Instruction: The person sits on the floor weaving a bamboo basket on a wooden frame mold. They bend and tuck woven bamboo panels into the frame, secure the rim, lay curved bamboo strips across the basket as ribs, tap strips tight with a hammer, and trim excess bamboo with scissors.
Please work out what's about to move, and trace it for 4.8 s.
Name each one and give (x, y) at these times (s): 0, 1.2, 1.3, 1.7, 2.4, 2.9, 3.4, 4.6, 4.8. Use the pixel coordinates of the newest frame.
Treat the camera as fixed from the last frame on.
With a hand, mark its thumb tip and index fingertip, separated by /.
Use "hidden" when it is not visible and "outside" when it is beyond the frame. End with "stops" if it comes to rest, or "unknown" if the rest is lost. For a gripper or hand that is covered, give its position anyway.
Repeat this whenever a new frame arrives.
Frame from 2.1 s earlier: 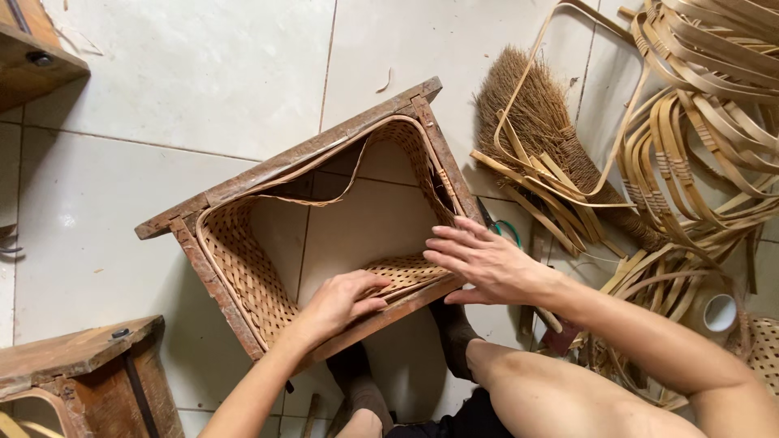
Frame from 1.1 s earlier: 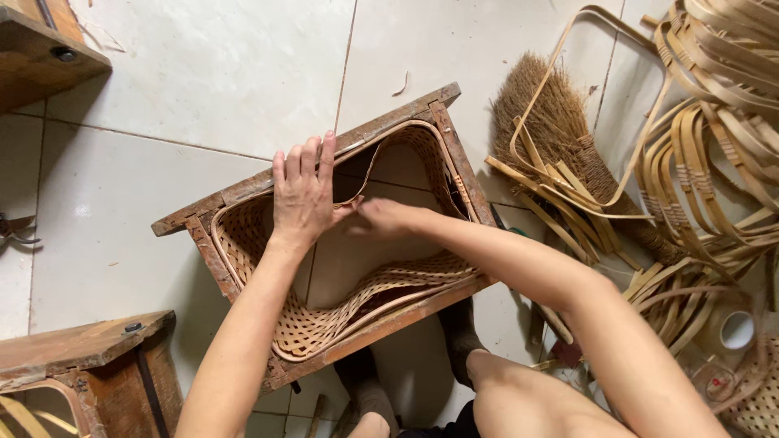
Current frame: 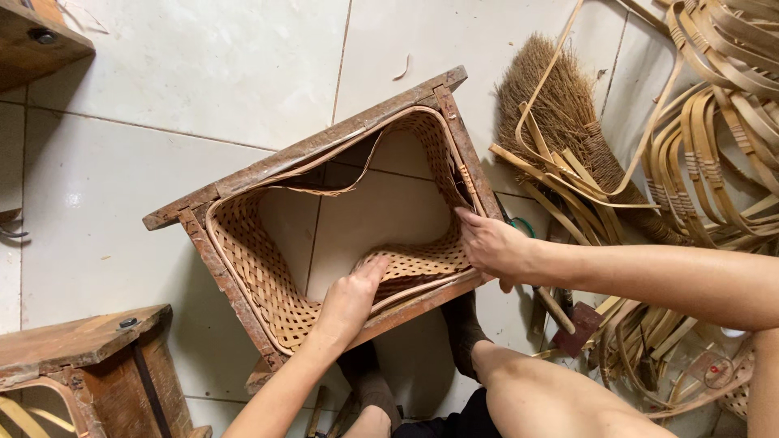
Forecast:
woven bamboo panel: (292, 314) (303, 318) (303, 319) (309, 319) (300, 323) (304, 324) (292, 323) stops
left hand: (367, 282)/(382, 257) (340, 153)/(317, 124) (327, 144)/(319, 121) (351, 183)/(326, 132) (398, 327)/(389, 284) (397, 328)/(389, 289) (370, 313)/(370, 296) (378, 337)/(369, 299) (377, 335)/(371, 302)
right hand: (502, 287)/(469, 231) (316, 189)/(322, 181) (316, 183)/(323, 176) (332, 218)/(329, 215) (368, 293)/(349, 289) (349, 265)/(342, 252) (387, 314)/(385, 294) (398, 316)/(384, 303) (402, 324)/(382, 297)

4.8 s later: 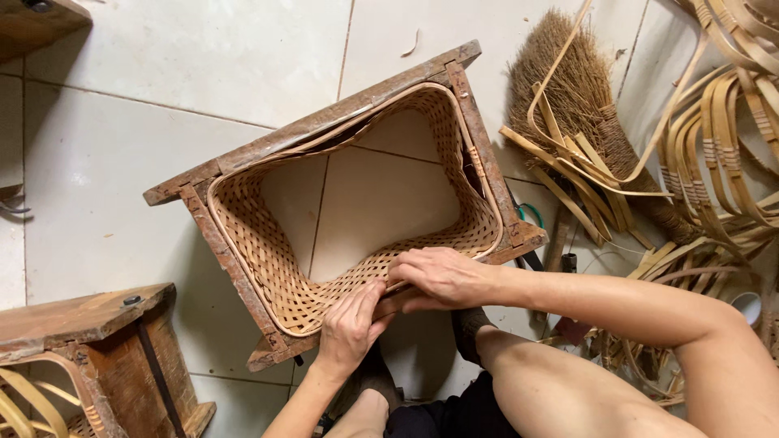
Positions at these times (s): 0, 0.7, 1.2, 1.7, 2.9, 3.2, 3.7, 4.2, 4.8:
flat rectangular bamboo hoop: (615, 78) (615, 78) (617, 35) (369, 161) (364, 188) (367, 193) (362, 197) (362, 201) (354, 200)
left hand: (385, 315)/(379, 282) (386, 320)/(385, 286) (377, 268)/(366, 228) (389, 254)/(414, 232) (394, 247)/(396, 242) (446, 193)/(451, 158) (371, 170)/(369, 151) (321, 171)/(325, 170) (322, 147)/(326, 166)
right hand: (411, 305)/(392, 277) (461, 200)/(460, 180) (603, 100)/(612, 94) (649, 84)/(622, 85) (409, 128)/(417, 118) (447, 133)/(425, 106) (446, 122)/(426, 98) (445, 160)/(440, 125) (437, 188)/(425, 161)

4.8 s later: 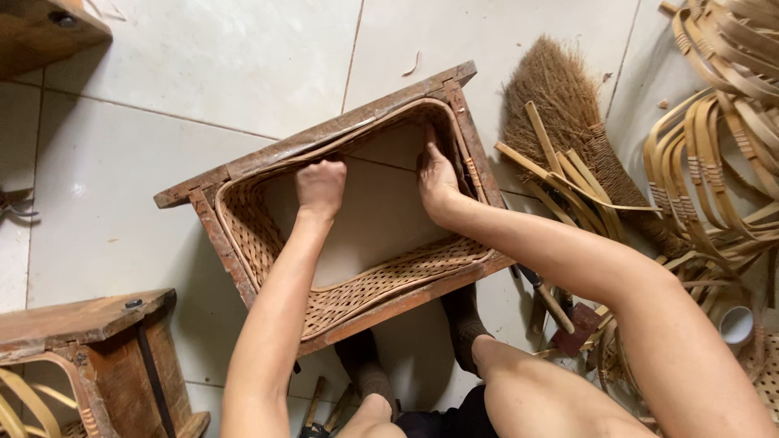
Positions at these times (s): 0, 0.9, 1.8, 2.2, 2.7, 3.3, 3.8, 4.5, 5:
woven bamboo panel: (331, 304) (331, 304) (331, 304) (331, 304) (331, 304) (331, 304) (307, 308) stops
left hand: (330, 160)/(333, 178) (320, 276)/(315, 269) (333, 259)/(350, 257) (284, 243)/(276, 250) (285, 245)/(274, 251) (305, 197)/(310, 188) (304, 162)/(302, 150) (302, 161)/(299, 148) (304, 160)/(296, 135)
right hand: (438, 201)/(427, 176) (381, 261)/(363, 247) (388, 266)/(377, 272) (334, 165)/(320, 160) (337, 151)/(332, 160) (324, 135)/(324, 144) (331, 143)/(330, 132) (330, 144)/(335, 135) (338, 136)/(334, 126)

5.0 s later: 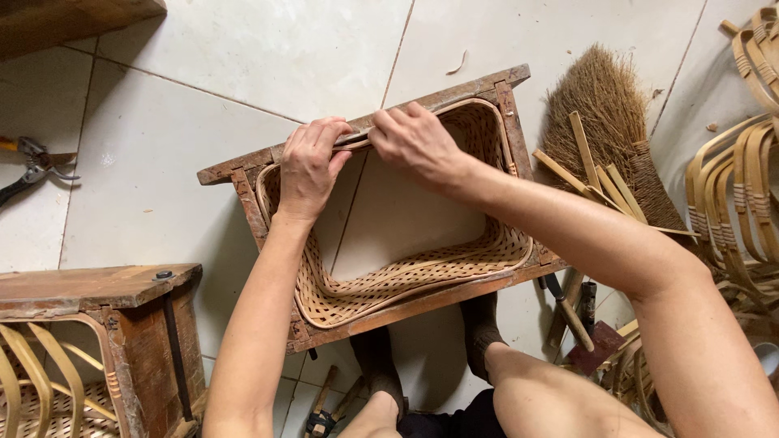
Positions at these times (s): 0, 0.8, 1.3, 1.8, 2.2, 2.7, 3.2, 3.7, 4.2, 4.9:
woven bamboo panel: (335, 299) (339, 300) (329, 302) (342, 312) (348, 312) (343, 309) (340, 317) (349, 291) (332, 315) (332, 315)
thin bamboo rim hoop: hidden hidden hidden hidden hidden hidden hidden outside outside (491, 162)
left hand: (350, 154)/(346, 129) (345, 149)/(337, 125) (403, 302)/(402, 287) (395, 311)/(403, 292) (394, 310)/(402, 292) (405, 322)/(403, 292) (397, 326)/(405, 295) (383, 324)/(387, 299) (389, 320)/(385, 289) (380, 274)/(360, 231)
right hand: (386, 133)/(383, 123) (385, 145)/(375, 115) (422, 306)/(414, 287) (432, 304)/(415, 290) (431, 309)/(420, 294) (433, 321)/(419, 292) (432, 322)/(417, 296) (450, 316)/(431, 303) outside (443, 308)/(416, 288)

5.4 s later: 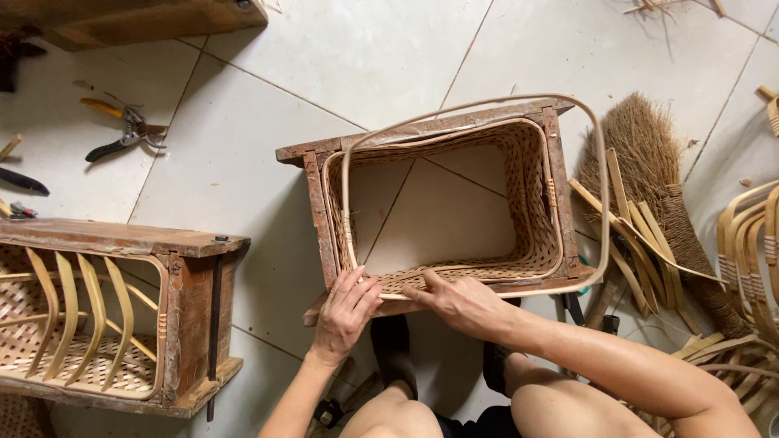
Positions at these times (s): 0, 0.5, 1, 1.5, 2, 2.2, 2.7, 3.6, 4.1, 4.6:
thin bamboo rim hoop: (475, 195) (456, 186) (444, 194) (434, 204) (419, 191) (421, 200) (424, 214) (421, 224) (411, 239) (404, 238)
left hand: (378, 298)/(377, 282) (380, 308)/(367, 287) (383, 319)/(364, 296) (376, 327)/(362, 306) (377, 325)/(359, 308) (377, 326)/(359, 310) (376, 328)/(357, 310) (374, 331)/(357, 313) (373, 346)/(352, 330) (374, 347)/(351, 332)
right hand: (440, 304)/(405, 281) (416, 299)/(392, 284) (411, 295)/(394, 289) (501, 179)/(497, 172) (532, 114)/(536, 123) (542, 136)/(537, 141) (536, 228)/(545, 198) (536, 298)/(531, 285) (503, 323)/(518, 303) (491, 321)/(493, 303)

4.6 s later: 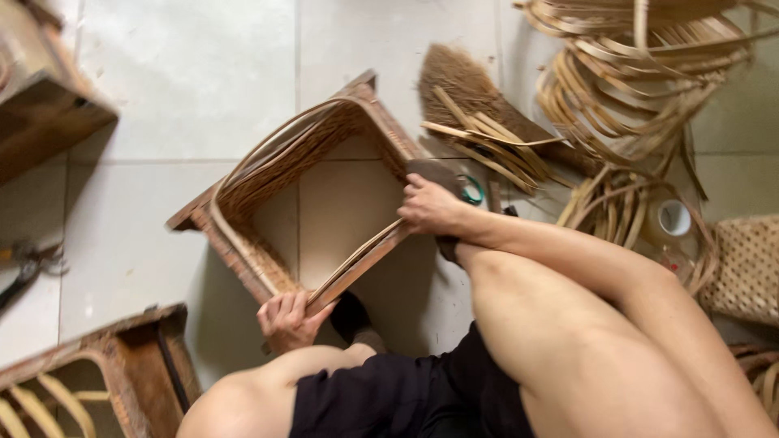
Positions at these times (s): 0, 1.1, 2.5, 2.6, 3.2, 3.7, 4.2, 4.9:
thin bamboo rim hoop: (310, 201) (324, 167) (344, 180) (343, 181) (343, 181) (346, 187) (344, 187) (338, 199)
wooden clamp with black band: hidden (329, 391) (222, 188) (214, 190) (208, 230) (209, 232) (212, 247) (225, 252)
left hand: (331, 301)/(305, 297) (336, 407)/(301, 389) (275, 266)/(264, 260) (275, 266)/(265, 261) (277, 267)/(257, 265) (334, 300)/(308, 285) (335, 301)/(308, 287) (231, 223)/(219, 224)
right hand: (415, 233)/(407, 217) (457, 206)/(429, 192) (205, 114)/(168, 158) (194, 123)/(159, 170) (180, 184)/(199, 236) (176, 180)/(193, 233) (174, 206)/(194, 255) (277, 135)/(276, 135)

